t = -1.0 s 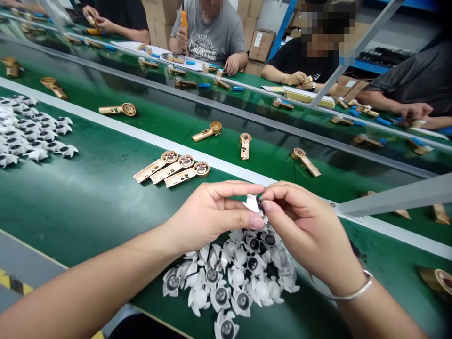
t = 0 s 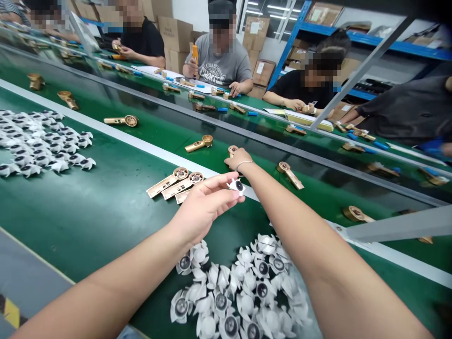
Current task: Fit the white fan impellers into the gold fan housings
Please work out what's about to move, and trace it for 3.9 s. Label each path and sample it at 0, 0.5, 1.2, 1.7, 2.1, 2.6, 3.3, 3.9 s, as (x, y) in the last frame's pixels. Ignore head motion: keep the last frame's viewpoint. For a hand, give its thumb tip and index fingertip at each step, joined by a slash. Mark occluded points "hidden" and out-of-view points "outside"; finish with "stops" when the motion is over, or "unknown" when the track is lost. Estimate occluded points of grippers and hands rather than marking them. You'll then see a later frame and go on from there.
gold fan housing: (269, 182) (257, 190) (257, 195) (259, 197) (257, 198) (255, 200) (255, 199) (283, 224)
white fan impeller: (236, 186) (238, 188) (238, 193) (240, 195) (239, 196) (238, 196) (239, 194) (251, 214)
left hand: (242, 190)/(239, 176) (246, 194)/(239, 181) (250, 201)/(239, 191) (252, 206)/(237, 188) (250, 207)/(238, 193) (250, 209)/(238, 194) (251, 206)/(237, 191) (262, 233)/(258, 193)

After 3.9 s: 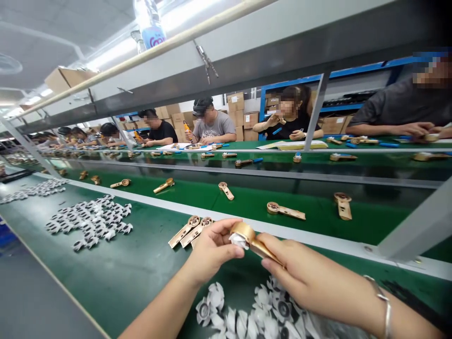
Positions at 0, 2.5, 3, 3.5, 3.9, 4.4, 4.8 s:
gold fan housing: (253, 241) (204, 192) stops
gold fan housing: (226, 190) (177, 187) (170, 201) (161, 217) stops
gold fan housing: (285, 210) (285, 210) (285, 210) (235, 193) (208, 219) (194, 227) (194, 227)
white fan impeller: (239, 241) (204, 185) stops
white fan impeller: hidden hidden hidden hidden (281, 275) (282, 276) (265, 268)
left hand: (248, 255)/(243, 223) (179, 193)/(175, 190) (198, 201)/(197, 200) (241, 205)/(238, 202) (216, 244)/(212, 239) (291, 288)/(294, 268) (275, 277)/(272, 262)

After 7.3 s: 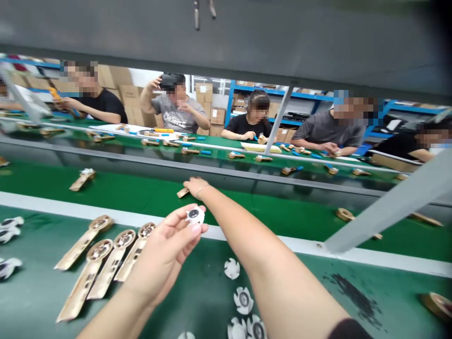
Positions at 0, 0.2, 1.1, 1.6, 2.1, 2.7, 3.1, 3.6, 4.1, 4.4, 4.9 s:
gold fan housing: (184, 191) (210, 203) (246, 219) (241, 228) (236, 235) (253, 211) (228, 207) stops
gold fan housing: (347, 217) (347, 217) (347, 217) (347, 217) (347, 217) (347, 217) (347, 217) (347, 217) (347, 217) (347, 217) (265, 210)
white fan impeller: (195, 217) (191, 211) (214, 230) (217, 234) (218, 239) hidden hidden hidden hidden hidden hidden
white fan impeller: (232, 268) (232, 268) (232, 268) (232, 268) (232, 268) (231, 265) (221, 267) (216, 262) (249, 267) (251, 269) (238, 251)
left hand: (204, 220)/(197, 206) (198, 218)/(192, 206) (224, 243)/(217, 221) (228, 247)/(219, 227) (228, 248)/(224, 249) (234, 277)/(243, 270) (238, 283)/(235, 264) (240, 280)/(230, 265) (266, 304)/(256, 265) (265, 301)/(258, 268) (249, 274)/(243, 250)
right hand: (185, 192)/(186, 185) (203, 199)/(202, 192) (239, 246)/(233, 234) (237, 263)/(226, 236) (242, 275)/(229, 239) (272, 223)/(267, 213) (348, 298)/(341, 298) (336, 295)/(341, 305) (263, 272)/(263, 286) (262, 271)/(261, 282) (259, 212)/(267, 207)

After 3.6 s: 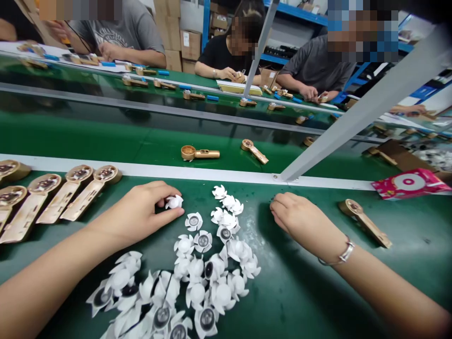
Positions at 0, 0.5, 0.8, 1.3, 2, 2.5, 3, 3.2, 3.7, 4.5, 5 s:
gold fan housing: (254, 151) (254, 151) (254, 151) (226, 148) (201, 171) (202, 173) (206, 173) (206, 175) (207, 171) (206, 163) (206, 163)
white fan impeller: (174, 202) (177, 202) (175, 203) (172, 190) (160, 177) (159, 177) (160, 177) (159, 180) (179, 175) hidden hidden
white fan impeller: (194, 221) (194, 221) (194, 221) (194, 221) (194, 221) (194, 221) (194, 221) (194, 221) (194, 221) (188, 213) (184, 201)
left hand: (185, 210)/(181, 200) (184, 221)/(187, 190) (183, 219)/(187, 192) (177, 199)/(179, 179) (166, 189)/(164, 171) (164, 184)/(165, 173) (166, 184)/(165, 174) (167, 187)/(169, 178) (177, 199)/(179, 174) (188, 221)/(196, 209) (191, 208)/(190, 192)
right hand: (276, 211)/(278, 218) (190, 195)/(187, 206) (192, 195)/(189, 205) (219, 151)/(229, 146) (194, 189)/(189, 186) (195, 191)/(191, 192) (196, 190)/(192, 189) (196, 193)/(191, 189) (199, 185)/(194, 174) (289, 219)/(284, 217) (272, 200)/(274, 210)

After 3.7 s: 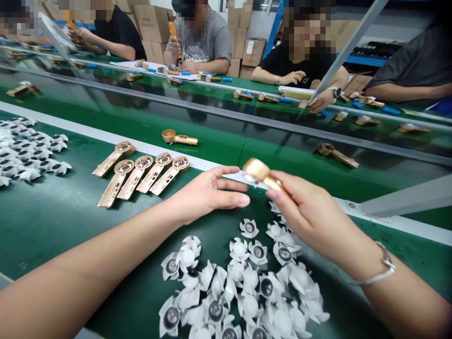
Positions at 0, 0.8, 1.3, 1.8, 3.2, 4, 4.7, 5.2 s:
gold fan housing: (265, 177) (182, 144) stops
gold fan housing: (337, 155) (337, 155) (337, 155) (337, 155) (273, 149) (262, 174) (258, 187) (283, 167)
white fan impeller: (249, 228) (245, 216) (244, 203) (260, 210) (224, 163) (230, 165) (231, 175) hidden
left hand: (249, 200)/(246, 175) (248, 224)/(254, 214) (255, 212)/(251, 195) (272, 230)/(260, 197) (229, 164)/(229, 155) (237, 174)/(229, 157) (233, 168)/(232, 173) (254, 247)/(253, 215)
right hand: (271, 191)/(263, 178) (378, 266)/(366, 260) (350, 233)/(348, 245) (275, 203)/(271, 214) (261, 167)/(274, 160) (260, 195)/(255, 161) (259, 212)/(247, 174) (290, 175)/(285, 157)

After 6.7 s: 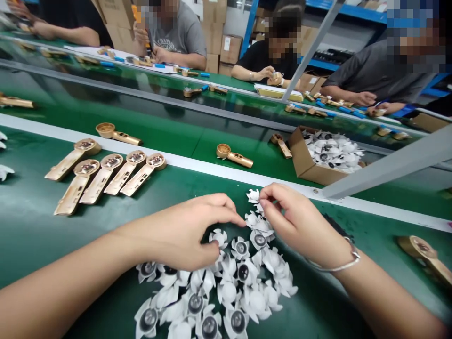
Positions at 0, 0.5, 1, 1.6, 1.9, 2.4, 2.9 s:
gold fan housing: (280, 145) (280, 145) (280, 145) (242, 140) (230, 139) (230, 166) (219, 162)
white fan impeller: (218, 238) (215, 222) (246, 214) (204, 160) (195, 153) (205, 165) (206, 167)
left hand: (220, 241)/(250, 226) (216, 232)/(229, 224) (253, 238)/(249, 206) (206, 158)/(209, 151) (203, 159)/(203, 148) (212, 172)/(202, 159) (198, 154)/(197, 151)
right hand: (264, 202)/(262, 207) (257, 214)/(256, 222) (258, 215)/(254, 222) unknown

